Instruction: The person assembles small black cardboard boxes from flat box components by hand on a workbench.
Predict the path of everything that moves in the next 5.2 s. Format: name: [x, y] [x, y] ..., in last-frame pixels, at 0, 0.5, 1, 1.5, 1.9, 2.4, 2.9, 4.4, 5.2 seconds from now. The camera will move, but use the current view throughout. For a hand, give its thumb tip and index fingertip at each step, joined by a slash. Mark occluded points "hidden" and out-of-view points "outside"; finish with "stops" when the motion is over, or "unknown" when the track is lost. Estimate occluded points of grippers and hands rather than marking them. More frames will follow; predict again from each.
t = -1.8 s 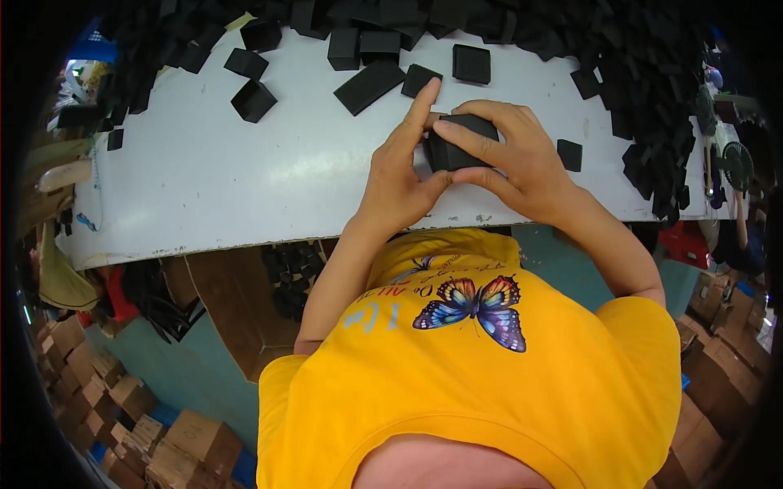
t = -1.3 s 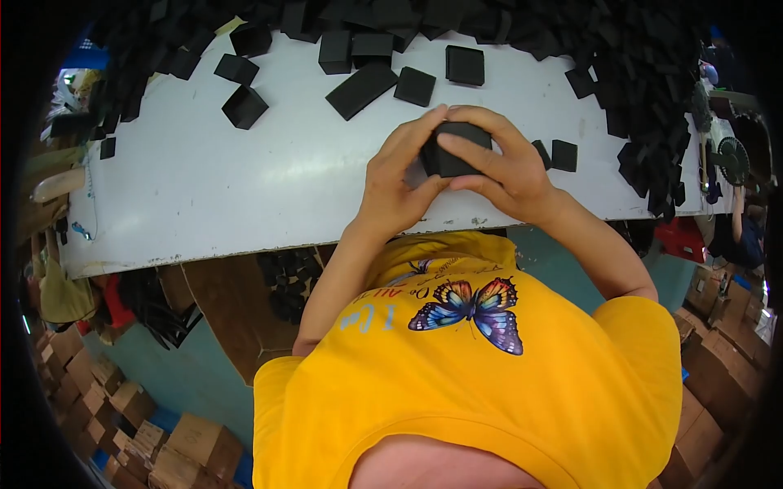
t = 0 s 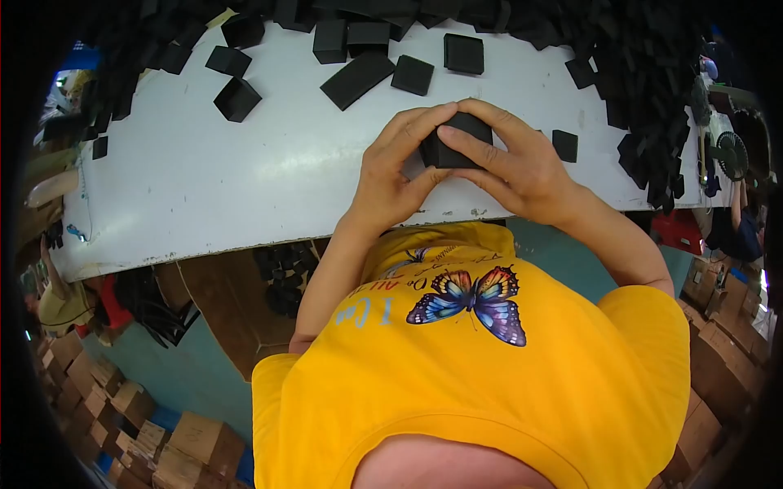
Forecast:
stack of black boxes: [458, 142] [458, 140] [484, 170] [484, 170] [484, 170] [484, 170] [484, 170] [484, 170] [436, 153]
black box base: [330, 40] [330, 40] [330, 40] [289, 61] [467, 142] [467, 153] [466, 147] [438, 142] hidden
black foam insert: [412, 75] [412, 75] [412, 75] [417, 65] [520, 68] [504, 113] [478, 147] hidden hidden
black box lid: [464, 54] [464, 54] [464, 54] [464, 54] [464, 54] [464, 54] [464, 54] [468, 135] [474, 146]
left hand: [450, 168]/[455, 106] [451, 173]/[450, 127] [330, 69]/[327, 23] [296, 72]/[268, 40] [502, 104]/[456, 110] [479, 217]/[413, 59] [467, 176]/[436, 96] [467, 175]/[440, 86] [462, 175]/[472, 130]
right hand: [461, 177]/[443, 134] [455, 174]/[441, 151] [508, 104]/[498, 75] [422, 82]/[418, 61] [533, 71]/[535, 54] [527, 107]/[519, 78] [486, 124]/[482, 112] [498, 173]/[475, 147] [486, 171]/[467, 146]

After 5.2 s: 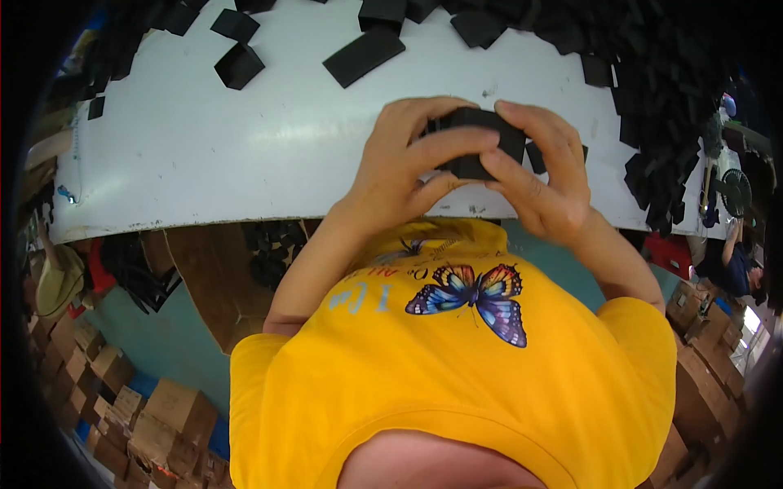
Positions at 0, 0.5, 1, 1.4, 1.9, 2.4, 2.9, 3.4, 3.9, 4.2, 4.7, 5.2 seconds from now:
stack of black boxes: [447, 149] [453, 154] [453, 154] [453, 154] [453, 154] [453, 154] [453, 154] [453, 154] [453, 154] [444, 150] [457, 145] [464, 163]
black box lid: [483, 143] [479, 133] [473, 125] hidden hidden hidden hidden hidden hidden hidden hidden hidden
black box base: [239, 66] [239, 66] [250, 67] [509, 169] [500, 141] [503, 148] [497, 139] [505, 144] [459, 141] [463, 135] [479, 136] hidden
black foam insert: [380, 48] [380, 48] [379, 53] [472, 66] [562, 68] [523, 154] [508, 142] [515, 146] hidden hidden hidden hidden
black foam insert: [347, 66] [347, 66] [352, 67] [422, 58] stops
black box lid: hidden hidden hidden hidden hidden hidden [604, 75] [570, 99] [513, 144] [512, 137] [527, 137] [521, 155]
left hand: [469, 174]/[488, 129] [478, 202]/[488, 131] [264, 84]/[235, 52] [491, 197]/[502, 94] [494, 179]/[479, 61] [487, 179]/[493, 90] [481, 172]/[488, 132] [493, 182]/[476, 67] [484, 175]/[495, 69] [473, 171]/[500, 62] [482, 182]/[495, 71] [472, 181]/[516, 93]
right hand: [495, 173]/[481, 146] [511, 183]/[498, 141] [384, 79]/[357, 57] [468, 90]/[458, 50] [579, 66]/[579, 44] [525, 120]/[518, 98] [593, 75]/[613, 73] [605, 88]/[548, 58] [499, 195]/[494, 131] [500, 174]/[489, 135] [523, 187]/[514, 117] [505, 197]/[498, 142]

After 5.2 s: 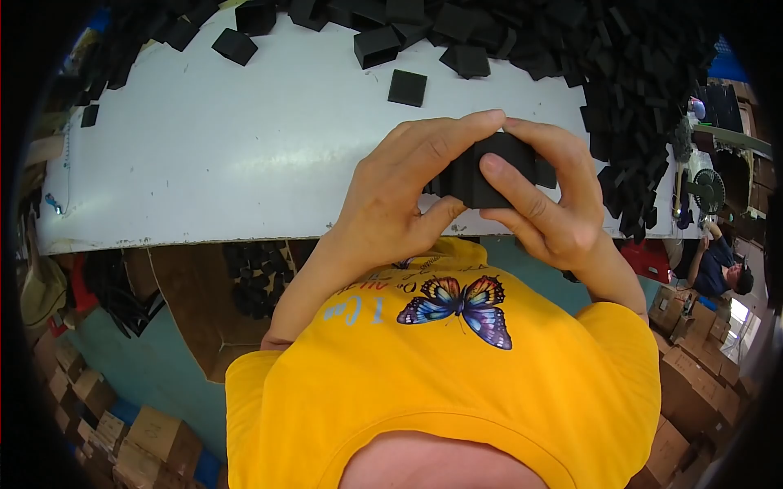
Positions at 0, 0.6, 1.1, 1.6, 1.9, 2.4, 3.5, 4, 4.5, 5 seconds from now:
stack of black boxes: [453, 178] [443, 171] [448, 158] [188, 300] hidden hidden hidden hidden hidden hidden
black foam insert: [407, 88] [407, 88] [407, 88] [407, 88] [404, 88] [480, 103] [425, 135] [425, 137] [429, 140] hidden
black box lid: [500, 170] [489, 162] [487, 159] hidden hidden hidden hidden hidden hidden hidden
black box base: [377, 46] [377, 46] [377, 46] [377, 46] [377, 46] [414, 114] [430, 136] [430, 138] stops
black box lid: hidden hidden hidden hidden hidden hidden hidden hidden [522, 89] [442, 136]
left hand: [458, 196]/[496, 118] [463, 191]/[486, 137] [467, 195]/[477, 134] [203, 312]/[168, 318] [305, 127]/[286, 96] [410, 103]/[413, 93] [424, 156]/[428, 128] [423, 160]/[420, 121] [427, 166]/[425, 107] [423, 168]/[422, 103]
right hand: [487, 208]/[482, 159] [477, 203]/[474, 153] [443, 194]/[454, 140] [267, 299]/[235, 281] [385, 116]/[391, 98] [499, 91]/[498, 83] [479, 102]/[474, 83] [543, 68]/[551, 60] [509, 107]/[541, 74] [445, 154]/[437, 119]

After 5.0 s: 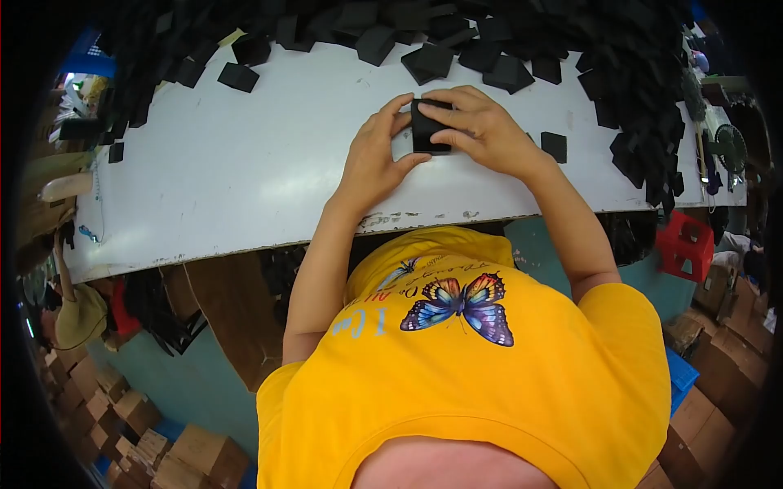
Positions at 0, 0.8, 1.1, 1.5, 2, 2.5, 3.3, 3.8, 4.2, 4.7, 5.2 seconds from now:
black box lid: [432, 125] [432, 138] [438, 141] stops
black box base: [376, 44] [376, 44] [376, 44] [363, 58] [431, 134] [434, 137] [434, 134] [426, 137] [433, 141] [433, 137] [433, 134]
black foam insert: [433, 60] [433, 60] [433, 60] [445, 75] [473, 50] [434, 133] [432, 133] hidden hidden hidden hidden
black box lid: [417, 70] [417, 70] [417, 70] [434, 79] [448, 82] stops
black box lid: [509, 73] [509, 73] [509, 73] [509, 73] [509, 73] [509, 73] [512, 80] [443, 129] [439, 128] [434, 126] [449, 122]
left hand: [424, 159]/[408, 97] [420, 168]/[425, 109] [403, 119]/[375, 71] [378, 70]/[361, 70] [437, 156]/[427, 105] [443, 162]/[414, 93] [447, 161]/[410, 89] [447, 158]/[433, 86] [444, 159]/[444, 104] [436, 160]/[426, 97] [361, 50]/[352, 36]
right hand: [439, 141]/[424, 109] [440, 162]/[423, 132] [442, 130]/[437, 97] [449, 98]/[440, 66] [494, 62]/[491, 35] [446, 125]/[434, 115] [511, 97]/[516, 75] [458, 158]/[438, 128] [466, 150]/[437, 122] [450, 142]/[438, 111] [460, 108]/[453, 83]

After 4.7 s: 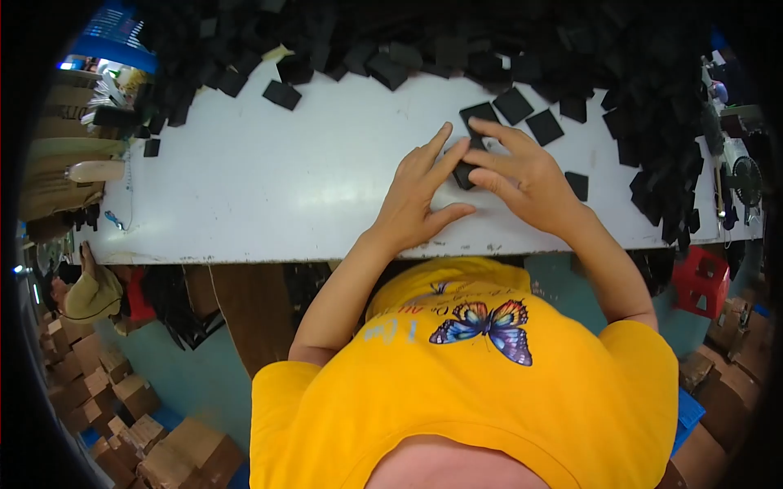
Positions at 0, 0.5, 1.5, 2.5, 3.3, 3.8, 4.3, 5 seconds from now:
black box lid: [480, 119] [484, 123] [504, 118] [504, 118] [492, 134] [468, 160] [476, 173] hidden
black box base: [388, 71] [398, 69] [488, 160] [489, 158] [489, 165] [459, 171] hidden hidden
black foam insert: hidden hidden [523, 135] [484, 151] [487, 162] hidden hidden hidden
left hand: [466, 196]/[461, 136] [401, 82]/[394, 68] [485, 187]/[468, 118] [481, 186]/[478, 166] [489, 186]/[450, 115] [477, 184]/[466, 116] [490, 191]/[487, 143] [270, 297]/[225, 279]
right hand: [480, 181]/[471, 151] [491, 145]/[486, 120] [524, 146]/[528, 122] [491, 192]/[494, 174] [489, 110]/[472, 115] [479, 143]/[483, 134] [487, 148]/[484, 119] [390, 114]/[378, 86]

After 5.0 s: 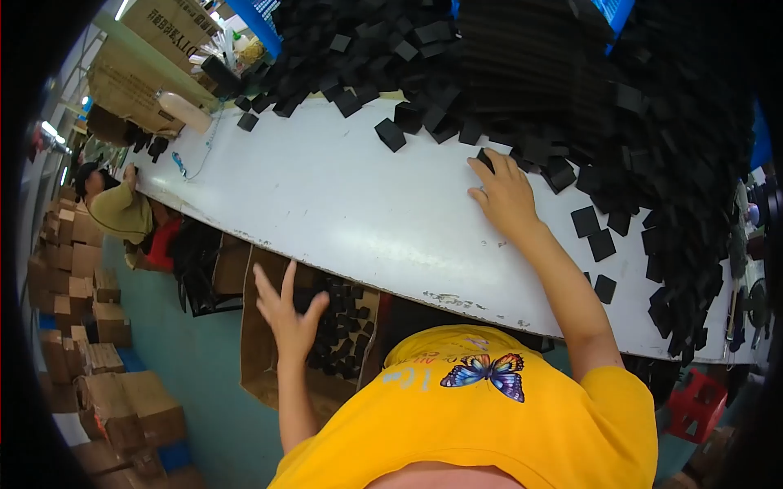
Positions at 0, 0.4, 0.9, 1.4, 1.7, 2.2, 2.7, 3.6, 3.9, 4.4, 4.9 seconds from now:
black foam insert: [486, 160] [523, 207] [510, 239] [519, 240] [511, 248] [510, 246] hidden hidden hidden hidden hidden
black box base: [390, 134] [394, 132] [509, 251] [510, 252] [509, 251] [511, 248] [510, 250] [506, 250] [516, 249] [516, 249] hidden
black box lid: [585, 221] [585, 221] [585, 221] [585, 221] [585, 221] [584, 220] [519, 243] [510, 247] [517, 246] [517, 246] hidden
black box base: [409, 116] [409, 116] [409, 116] [409, 116] [409, 116] [409, 116] [409, 116] [409, 116] [410, 117] [448, 182] [516, 244]
black foam insert: hidden hidden hidden hidden hidden hidden hidden hidden [565, 178] [578, 210] [521, 248]
left hand: [316, 298]/[285, 264] [409, 150]/[384, 117] [502, 265]/[507, 210] [504, 267]/[502, 225] [503, 266]/[496, 230] [504, 267]/[516, 253] [505, 267]/[504, 215] [493, 267]/[511, 224] [425, 128]/[404, 102] [471, 204]/[450, 160] [515, 270]/[521, 203]
right hand: [478, 187]/[477, 160] [527, 204]/[532, 190] [523, 236]/[519, 223] [527, 229]/[527, 221] [515, 235]/[515, 231] [577, 221]/[589, 208] [523, 259]/[521, 231] [501, 280]/[499, 245] [562, 198]/[574, 179] [586, 223]/[591, 209] [538, 270]/[537, 261]

